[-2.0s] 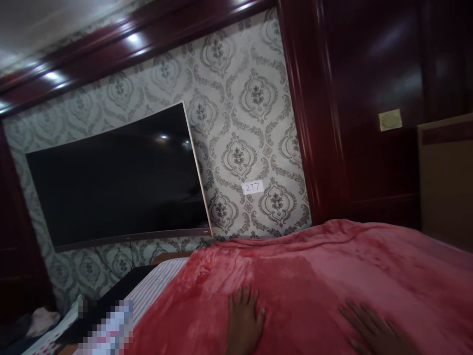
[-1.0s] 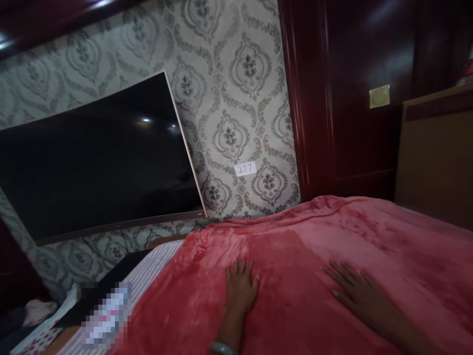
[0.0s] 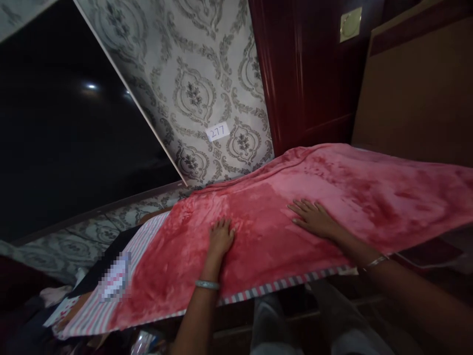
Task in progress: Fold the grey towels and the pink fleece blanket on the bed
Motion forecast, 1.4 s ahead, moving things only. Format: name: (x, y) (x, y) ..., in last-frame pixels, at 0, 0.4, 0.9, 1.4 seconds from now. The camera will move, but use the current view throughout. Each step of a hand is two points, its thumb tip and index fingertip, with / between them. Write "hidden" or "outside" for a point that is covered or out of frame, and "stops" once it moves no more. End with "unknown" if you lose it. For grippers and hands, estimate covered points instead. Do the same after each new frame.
left hand: (232, 230)/(229, 221) (223, 281)/(220, 262) (260, 288)/(256, 265) (229, 273)/(237, 260)
right hand: (293, 219)/(288, 207) (343, 250)/(330, 229) (335, 263)/(322, 251) (330, 240)/(323, 234)

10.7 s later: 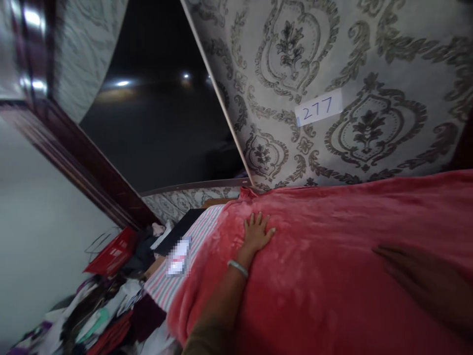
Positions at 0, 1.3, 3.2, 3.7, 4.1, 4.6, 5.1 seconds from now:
pink fleece blanket: (325, 261) (332, 287) outside outside outside outside outside
left hand: (275, 230)/(269, 216) (163, 304)/(161, 313) (341, 222)/(339, 215) (423, 253)/(409, 229) (417, 255)/(405, 230) stops
right hand: (387, 263)/(373, 253) (379, 258)/(367, 249) outside unknown

